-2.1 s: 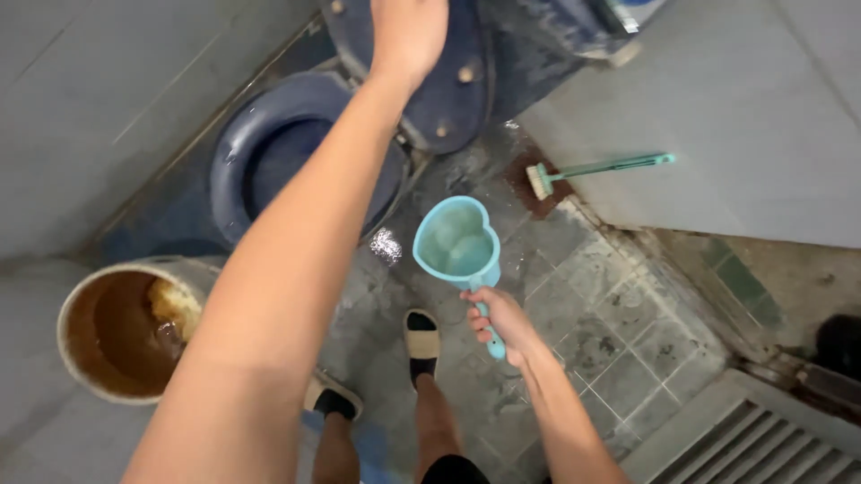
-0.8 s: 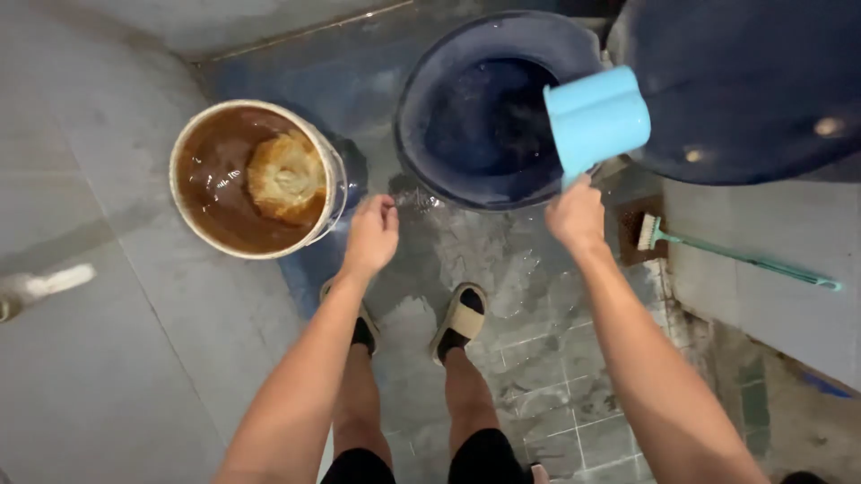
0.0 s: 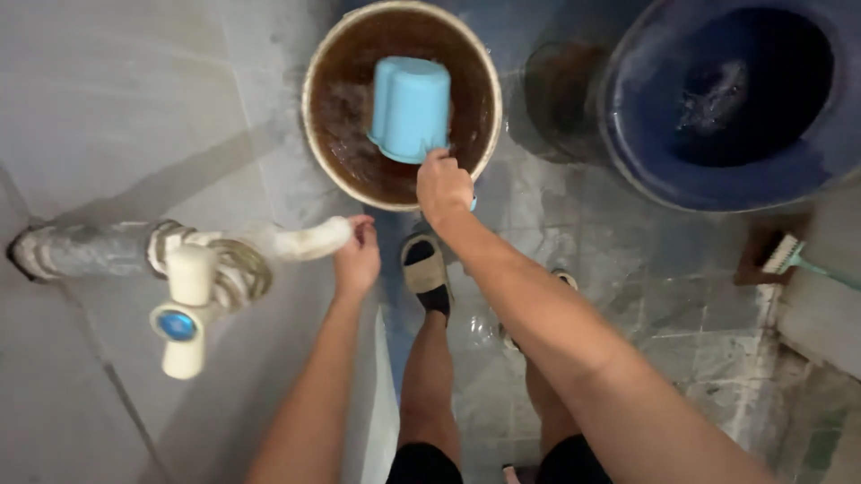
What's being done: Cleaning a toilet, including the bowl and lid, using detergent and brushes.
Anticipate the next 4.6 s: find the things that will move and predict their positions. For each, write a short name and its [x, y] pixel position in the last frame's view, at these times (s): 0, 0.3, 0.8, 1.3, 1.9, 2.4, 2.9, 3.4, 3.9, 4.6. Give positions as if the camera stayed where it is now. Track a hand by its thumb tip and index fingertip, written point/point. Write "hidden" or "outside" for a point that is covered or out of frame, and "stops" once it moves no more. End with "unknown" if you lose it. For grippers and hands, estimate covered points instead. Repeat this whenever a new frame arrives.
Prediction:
light blue heart-shaped water dipper: [410, 110] [394, 140] [610, 174] [745, 140] outside [853, 287] outside outside outside [819, 377]
dark blue toilet seat ring: [737, 94] [737, 94] [737, 94] [702, 113] [667, 120] [669, 116] [662, 109] [732, 115] outside outside
left hand: [368, 225]/[370, 222] [382, 228]/[384, 226] [526, 170]/[521, 155] [576, 125]/[569, 112] [566, 125]/[551, 119] [564, 128]/[550, 121] [565, 131]/[552, 122] [696, 118]/[672, 125] outside outside
right hand: [432, 179]/[439, 157] [419, 196]/[423, 193] [596, 266]/[591, 267] [697, 205]/[690, 216] [853, 204]/[825, 216] [854, 299]/[840, 297] outside [830, 324]/[822, 324] outside [796, 408]/[777, 406]

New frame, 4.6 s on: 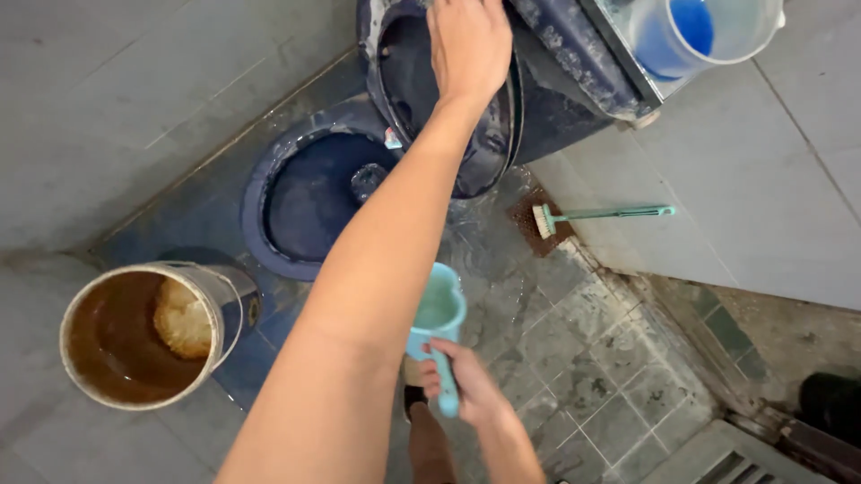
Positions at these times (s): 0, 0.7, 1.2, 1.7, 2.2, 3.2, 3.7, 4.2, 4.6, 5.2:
light blue heart-shaped water dipper: [437, 309] [350, 253] [333, 146] [89, 325] [124, 323] [151, 354] [215, 298] [277, 210] [336, 243] [352, 213]
dark blue toilet seat ring: [441, 94] [460, 97] stops
left hand: outside [464, 111]/[439, 83] [271, 252]/[263, 244] [128, 396]/[118, 384] [113, 407]/[110, 398] [117, 362]/[137, 352] [166, 324]/[176, 315] [208, 282]/[212, 273] [257, 266]/[260, 259] [272, 272]/[274, 266]
right hand: [437, 340]/[429, 347] [395, 282]/[384, 292] [398, 164]/[357, 181] [136, 362]/[143, 350] [165, 340]/[167, 322] [178, 396]/[196, 392] [238, 318]/[250, 318] [301, 219]/[307, 225] [358, 263]/[363, 268] [382, 225]/[384, 236]

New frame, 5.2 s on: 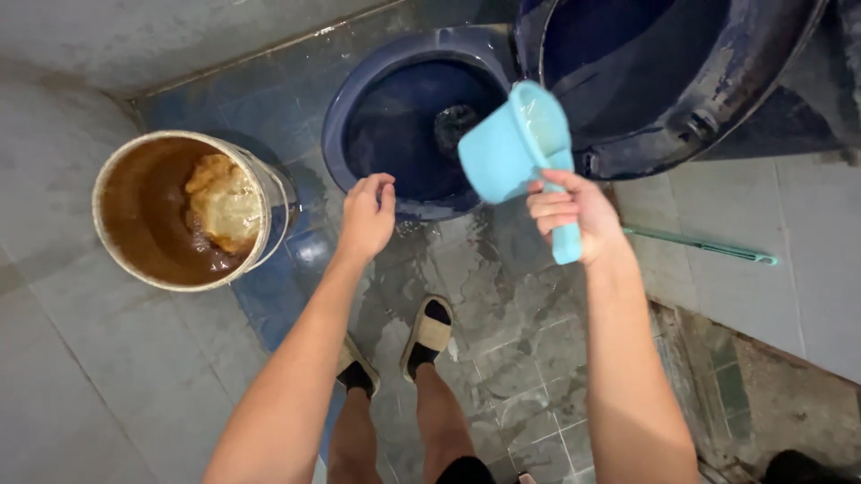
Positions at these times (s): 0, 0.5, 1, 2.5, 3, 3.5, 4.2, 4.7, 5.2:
light blue heart-shaped water dipper: [518, 147] [485, 183] [572, 118] [429, 253] [492, 223] [436, 117] [510, 42] [201, 184] [215, 182]
left hand: [387, 183]/[389, 177] [388, 186]/[390, 180] [395, 181]/[396, 173] [330, 253]/[332, 244] [298, 250]/[302, 239] [259, 271]/[264, 259] [302, 200]/[300, 172] [214, 248]/[214, 243] [184, 260]/[186, 258]
right hand: [546, 171]/[548, 184] [517, 199]/[514, 212] [629, 162]/[610, 176] [446, 273]/[432, 281] [518, 221]/[497, 220] [453, 137]/[429, 145] [574, 60]/[523, 72] [227, 240]/[236, 228] [240, 216]/[247, 205]

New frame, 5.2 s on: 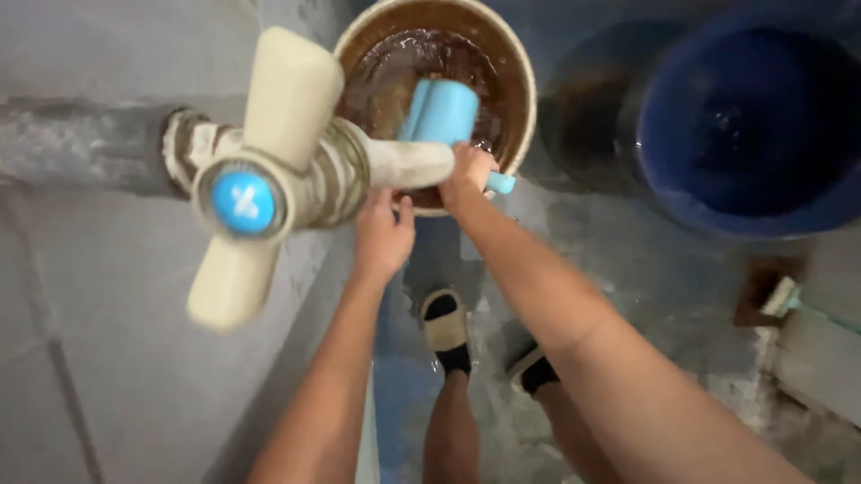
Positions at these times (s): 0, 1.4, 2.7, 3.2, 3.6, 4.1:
light blue heart-shaped water dipper: [441, 117] outside outside outside outside [859, 283]
small teal and red wrapper: outside outside outside outside outside [859, 140]
left hand: [406, 201]/[401, 198] outside [785, 197]/[782, 191] outside outside outside/[855, 133]
right hand: [451, 167]/[460, 158] outside outside outside outside/[852, 356] [855, 344]/outside

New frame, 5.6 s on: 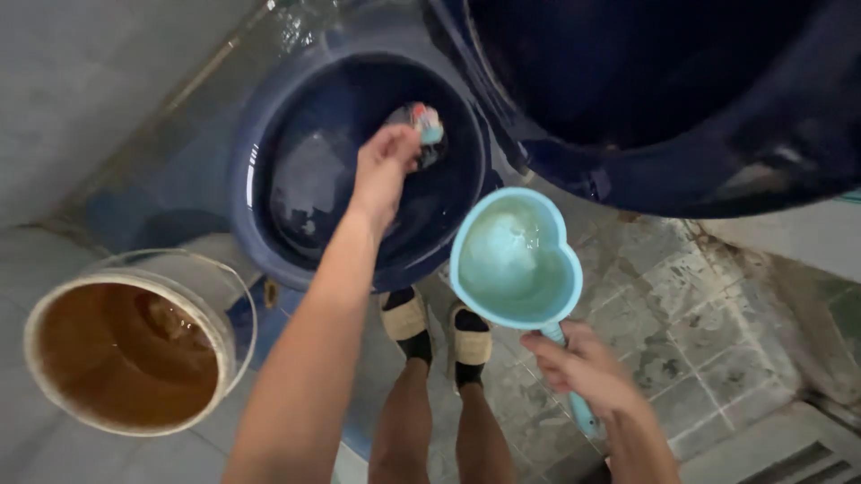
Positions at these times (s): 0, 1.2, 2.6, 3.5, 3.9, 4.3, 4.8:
light blue heart-shaped water dipper: [517, 263] outside hidden hidden hidden outside outside
left hand: [414, 137]/[418, 134] outside unknown
right hand: [526, 340]/[533, 351] outside unknown

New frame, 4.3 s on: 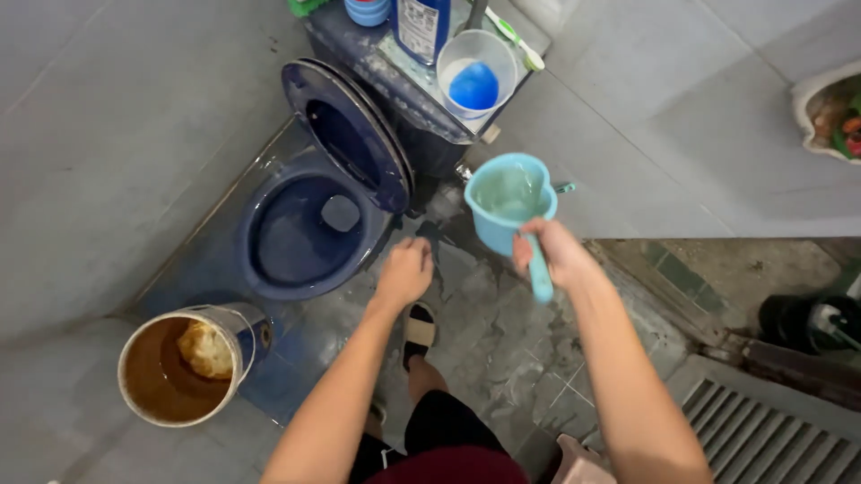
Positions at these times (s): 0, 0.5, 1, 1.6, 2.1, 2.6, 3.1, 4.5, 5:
light blue heart-shaped water dipper: [511, 206] [520, 148] [477, 220] [315, 215] [275, 236] [270, 237] [161, 379] hidden hidden
left hand: [428, 255]/[427, 249] [443, 248]/[442, 243] [440, 260]/[437, 262] [311, 242]/[318, 239] [280, 264]/[287, 259] [260, 274]/[255, 265] [118, 441]/[98, 426] [603, 422]/[603, 393] [810, 379]/[813, 339]
right hand: [522, 226]/[525, 236] [515, 166]/[515, 169] [466, 264]/[475, 270] [319, 255]/[322, 245] [296, 264]/[301, 257] [286, 286]/[294, 274] [199, 398]/[207, 386] [626, 406]/[611, 390] [799, 371]/[801, 361]

